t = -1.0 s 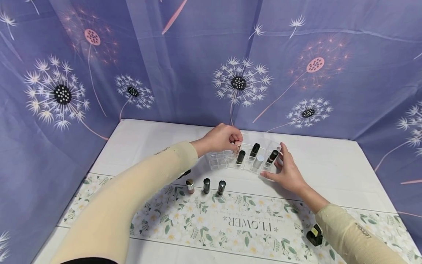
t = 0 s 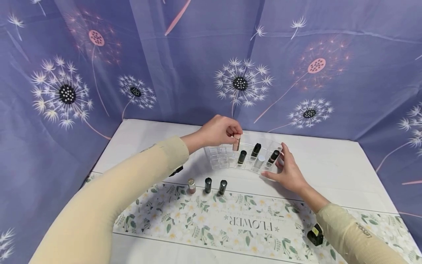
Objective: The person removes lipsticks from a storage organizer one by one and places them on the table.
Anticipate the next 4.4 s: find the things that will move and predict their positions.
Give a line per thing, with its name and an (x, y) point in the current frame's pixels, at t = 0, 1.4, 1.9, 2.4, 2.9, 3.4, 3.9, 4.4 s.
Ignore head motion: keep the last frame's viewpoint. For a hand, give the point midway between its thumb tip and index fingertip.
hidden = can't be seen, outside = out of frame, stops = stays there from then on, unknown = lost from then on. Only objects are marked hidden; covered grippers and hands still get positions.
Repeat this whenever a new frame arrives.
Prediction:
rose-gold square lipstick: (236, 143) (238, 171) (238, 179) (238, 186) (239, 189) stops
left hand: (241, 138) (243, 169) (244, 179) (243, 187) (242, 190) (242, 190) (247, 183) (248, 162)

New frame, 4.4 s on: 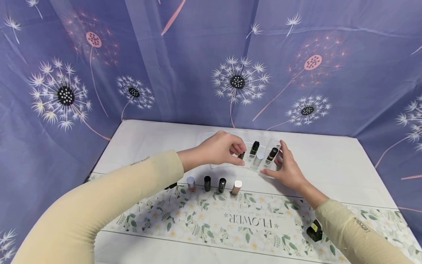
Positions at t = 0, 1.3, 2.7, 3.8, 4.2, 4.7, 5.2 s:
black lipstick: (241, 155) (241, 155) (241, 154) (248, 164) (250, 172) (252, 182) (253, 186)
left hand: (246, 160) (247, 150) (246, 151) (254, 161) (255, 170) (258, 181) (259, 187)

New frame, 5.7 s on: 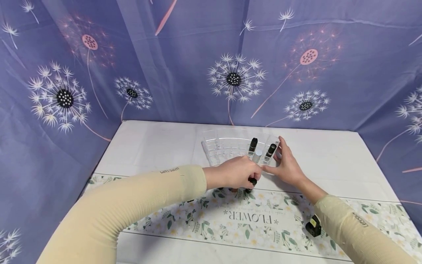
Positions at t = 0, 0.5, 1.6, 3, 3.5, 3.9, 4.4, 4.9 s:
left hand: (256, 186) (257, 185) (235, 142) (212, 142) (210, 144) stops

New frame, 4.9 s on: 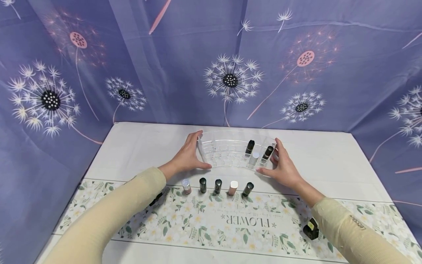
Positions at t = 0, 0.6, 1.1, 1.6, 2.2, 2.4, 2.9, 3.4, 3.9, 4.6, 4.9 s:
right hand: (270, 153) (270, 153) (270, 153) (271, 154) (275, 148) (273, 146) (263, 141) (254, 142) (252, 143) (250, 143) (252, 140)

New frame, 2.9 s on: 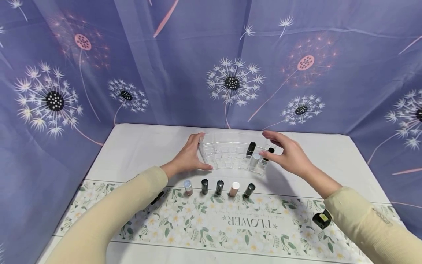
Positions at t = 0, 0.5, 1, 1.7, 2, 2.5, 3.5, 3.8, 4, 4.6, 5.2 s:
black lipstick with gold band: (251, 150) (251, 150) (251, 150) (250, 149) (251, 147) (252, 143) (262, 159) (265, 165) (266, 170) (265, 180) (264, 187)
right hand: (264, 143) (255, 144) (253, 144) (251, 145) (253, 141) (256, 136) (267, 154) (270, 160) (271, 165) (269, 177) (267, 183)

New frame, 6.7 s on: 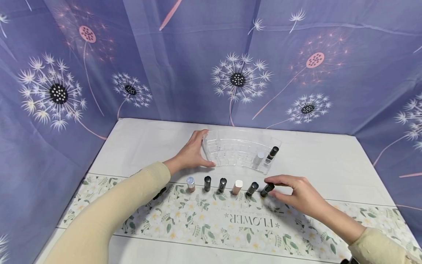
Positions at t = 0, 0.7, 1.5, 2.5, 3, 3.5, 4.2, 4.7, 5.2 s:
pale blue lipstick: (258, 158) (258, 158) (258, 158) (258, 158) (258, 158) (258, 159) (259, 158) (262, 158) (272, 162)
right hand: (270, 187) (275, 172) (262, 154) (259, 155) (260, 155) (260, 156) (262, 153) (267, 153) (277, 158)

